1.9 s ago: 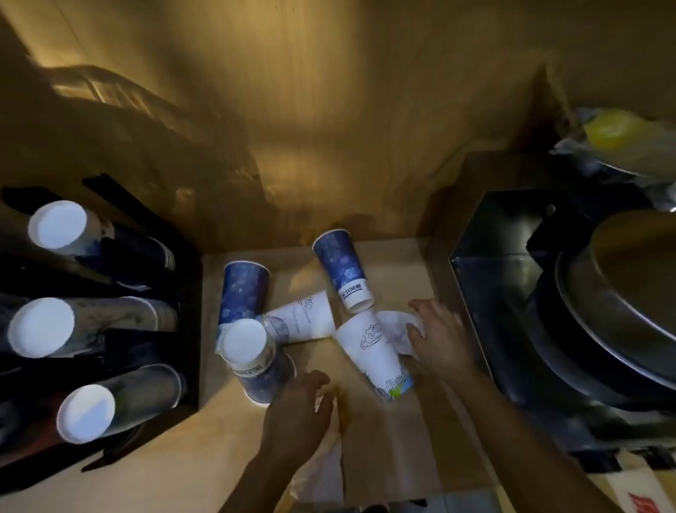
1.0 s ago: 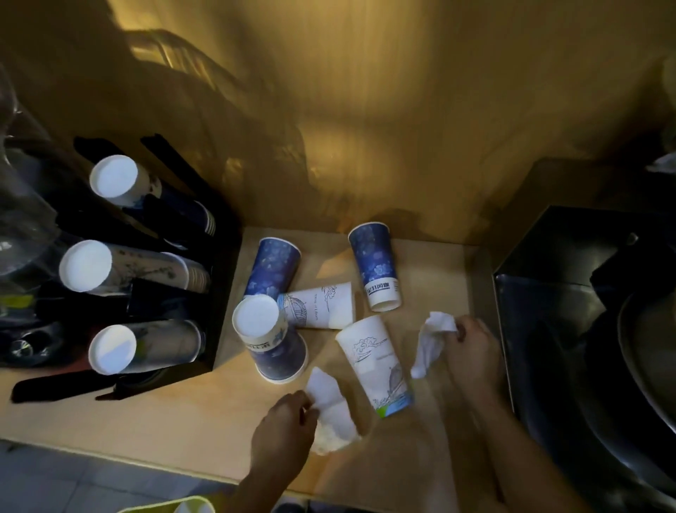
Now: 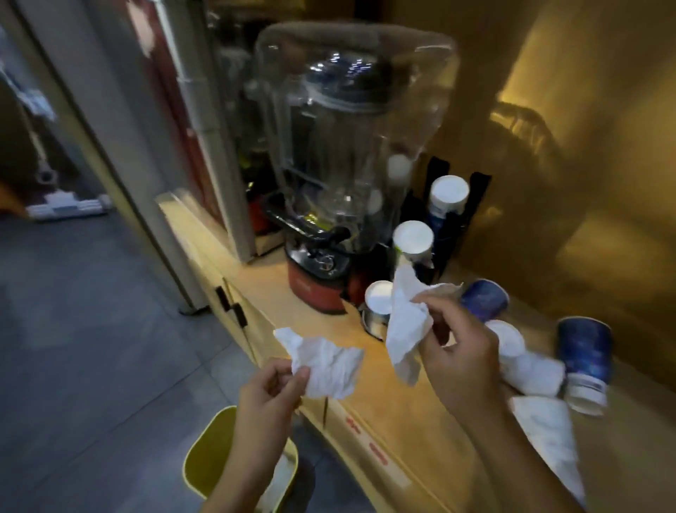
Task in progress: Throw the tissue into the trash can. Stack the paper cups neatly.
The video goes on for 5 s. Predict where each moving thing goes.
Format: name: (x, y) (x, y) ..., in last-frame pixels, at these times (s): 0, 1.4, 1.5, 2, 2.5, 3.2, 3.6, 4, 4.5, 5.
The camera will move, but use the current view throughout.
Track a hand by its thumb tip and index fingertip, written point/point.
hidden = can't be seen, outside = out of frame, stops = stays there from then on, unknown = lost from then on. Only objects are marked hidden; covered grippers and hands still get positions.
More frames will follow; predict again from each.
white crumpled tissue: (322, 365) (255, 477) (255, 477) (255, 477) hidden hidden hidden hidden hidden hidden
white crumpled tissue: (408, 317) (264, 463) (264, 463) (264, 463) hidden hidden hidden hidden hidden hidden
white printed paper cup: (533, 373) (533, 373) (533, 373) (533, 373) (533, 373) (533, 373) (533, 373) (533, 373) (533, 374) (603, 404)
white printed paper cup: (551, 444) (551, 444) (551, 444) (551, 444) (551, 444) (551, 444) (551, 444) (551, 444) (572, 451) outside
left hand: (306, 367)/(308, 382) (214, 480)/(210, 480) (202, 453)/(196, 453) (179, 306)/(176, 295) (275, 214)/(276, 194) (662, 300)/(663, 282) (637, 364)/(638, 339) (538, 376)/(542, 336) (516, 374)/(515, 347) (602, 443)/(593, 395)
right hand: (417, 317)/(413, 302) (249, 450)/(249, 435) (235, 433)/(240, 418) (184, 310)/(192, 290) (278, 208)/(290, 172) outside (675, 377)/outside (598, 442)/(624, 429) (575, 476)/(610, 464) (667, 487)/outside

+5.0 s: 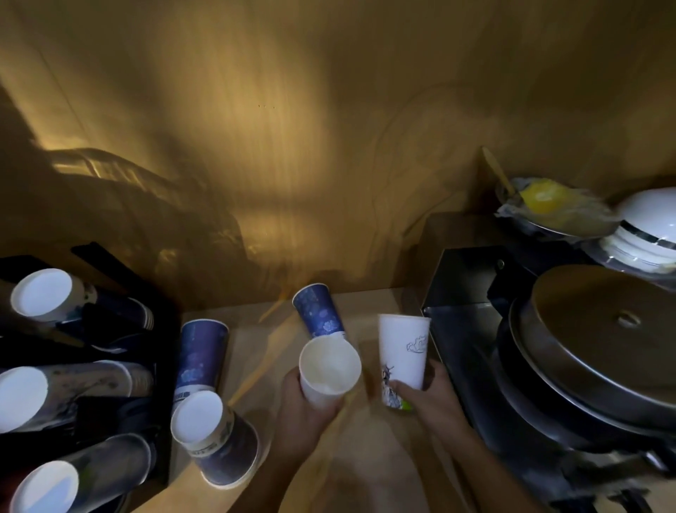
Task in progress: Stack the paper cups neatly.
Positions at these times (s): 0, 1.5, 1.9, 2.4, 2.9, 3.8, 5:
white printed paper cup: (328, 372) (346, 451) (351, 431) (339, 416) stops
white printed paper cup: (402, 360) (348, 386) hidden hidden hidden hidden hidden
blue paper cup: (200, 359) (200, 359) (200, 359) (200, 359) (200, 359) (234, 319) (221, 335)
blue paper cup: (318, 311) (318, 311) (318, 311) (318, 311) (318, 311) (321, 312) (198, 243)
left hand: (347, 402)/(322, 369) (350, 447)/(335, 440) (320, 418)/(327, 412) (307, 416)/(312, 415) (229, 289)/(224, 288) (234, 328)/(202, 308) (247, 339)/(223, 309)
right hand: (392, 389)/(417, 360) (357, 396)/(355, 399) (348, 441)/(351, 434) (365, 417)/(358, 417) (346, 338)/(347, 337) (331, 344)/(350, 322) (243, 241)/(265, 208)

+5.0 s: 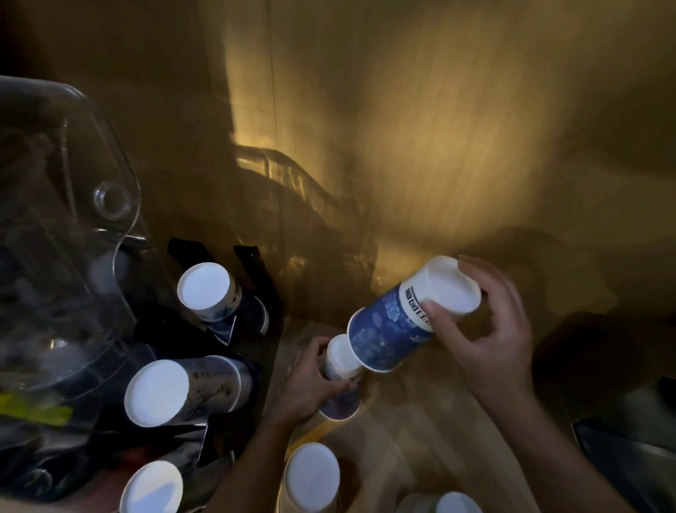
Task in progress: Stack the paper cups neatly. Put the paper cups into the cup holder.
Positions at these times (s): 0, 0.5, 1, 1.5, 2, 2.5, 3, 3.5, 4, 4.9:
blue paper cup: (341, 379) (343, 400) (351, 407) hidden hidden hidden hidden hidden hidden hidden
blue paper cup: (410, 315) (360, 341) (354, 367) (356, 399) (365, 385) stops
stack of blue paper cups: (312, 481) (312, 481) (312, 481) (312, 481) outside outside outside outside outside outside
white paper cup with blue band: hidden hidden hidden hidden hidden (318, 418) (357, 409) (410, 446) (403, 439) (376, 394)
left hand: (359, 387)/(341, 342) (360, 392)/(340, 337) (359, 396)/(350, 353) (307, 376)/(306, 377) (309, 482)/(321, 504) (344, 497)/(325, 450) (392, 476)/(339, 407) outside/(382, 425) outside/(376, 411) outside/(347, 425)
right hand: (424, 302)/(452, 266) (357, 336)/(377, 293) (348, 363)/(359, 328) (344, 354)/(350, 341) (320, 459)/(320, 488) outside/(349, 437) (404, 444)/(411, 423) (433, 447)/(424, 470) (419, 422)/(416, 452) (397, 436)/(371, 374)

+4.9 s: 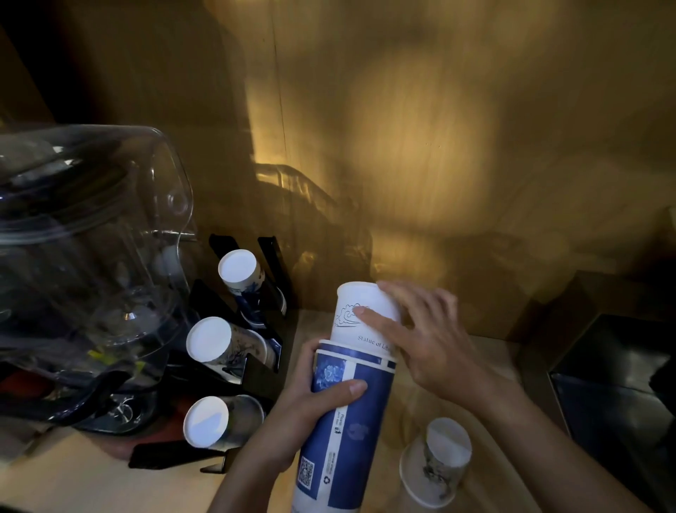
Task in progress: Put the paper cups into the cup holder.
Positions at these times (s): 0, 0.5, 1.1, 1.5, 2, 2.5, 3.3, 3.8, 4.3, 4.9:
stack of blue paper cups: (342, 428) (339, 438) (356, 418) (370, 437) (366, 445) (374, 438) (350, 459) (347, 439) (365, 300) (234, 211)
white paper cup with blue band: (364, 316) (382, 325) (475, 413) (439, 454) stops
left hand: (364, 395)/(347, 344) (360, 419)/(352, 361) (387, 410)/(347, 352) (401, 429)/(363, 364) (380, 399)/(374, 369) (404, 415)/(375, 359) (383, 427)/(349, 368) (341, 360)/(350, 350) (278, 299)/(303, 287) (174, 210)/(204, 197)
right hand: (381, 344)/(360, 303) (393, 344)/(411, 291) (433, 454)/(469, 411) (426, 498)/(440, 443) (464, 371)/(455, 365) (404, 356)/(400, 371) (376, 385)/(373, 397) (385, 403)/(352, 350) (333, 358)/(341, 304) (218, 272)/(245, 224)

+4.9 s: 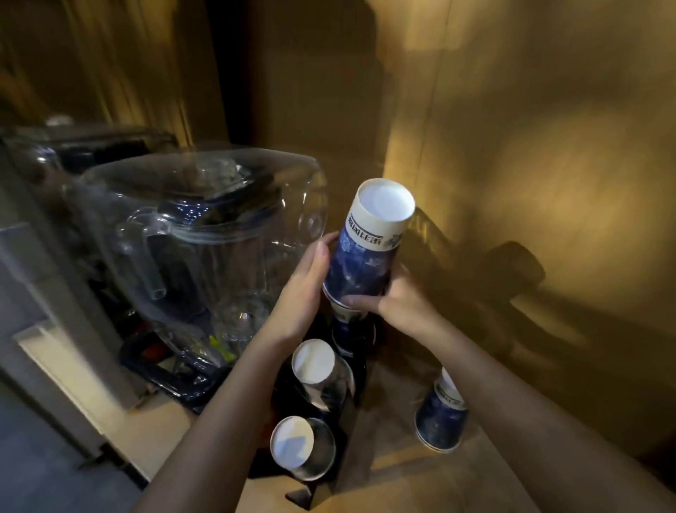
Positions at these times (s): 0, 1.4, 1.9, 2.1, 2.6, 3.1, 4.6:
stack of blue paper cups: (368, 245) (351, 301) stops
white paper cup with blue band: outside outside outside outside outside (391, 372) (319, 364)
left hand: (325, 239)/(348, 229) (504, 380)/(480, 344) outside outside (450, 504)/outside (330, 359)/(343, 360) (391, 325)/(390, 304)
right hand: (339, 301)/(366, 256) (510, 389)/(510, 359) outside outside outside/(490, 464) (382, 385)/(420, 320) (390, 347)/(386, 326)

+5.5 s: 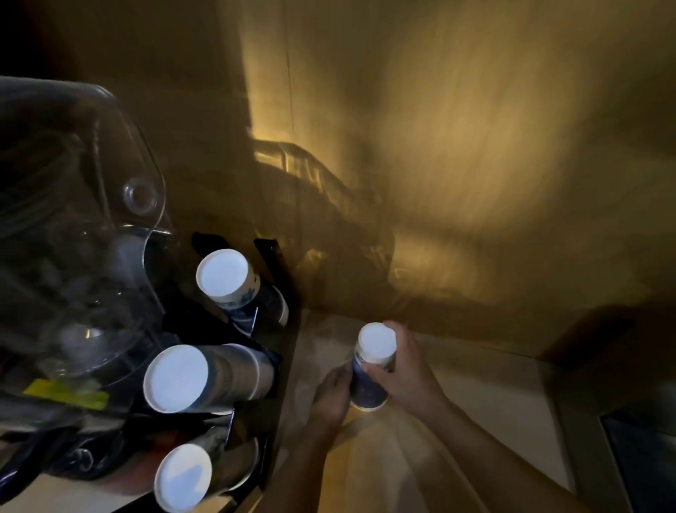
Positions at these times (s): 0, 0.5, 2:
blue paper cup: (372, 366) (368, 382) (222, 281)
left hand: (348, 365)/(359, 367) (348, 373)/(354, 387) (205, 263)/(222, 249)
right hand: (363, 365)/(382, 323) (357, 381)/(372, 330) (222, 302)/(226, 247)

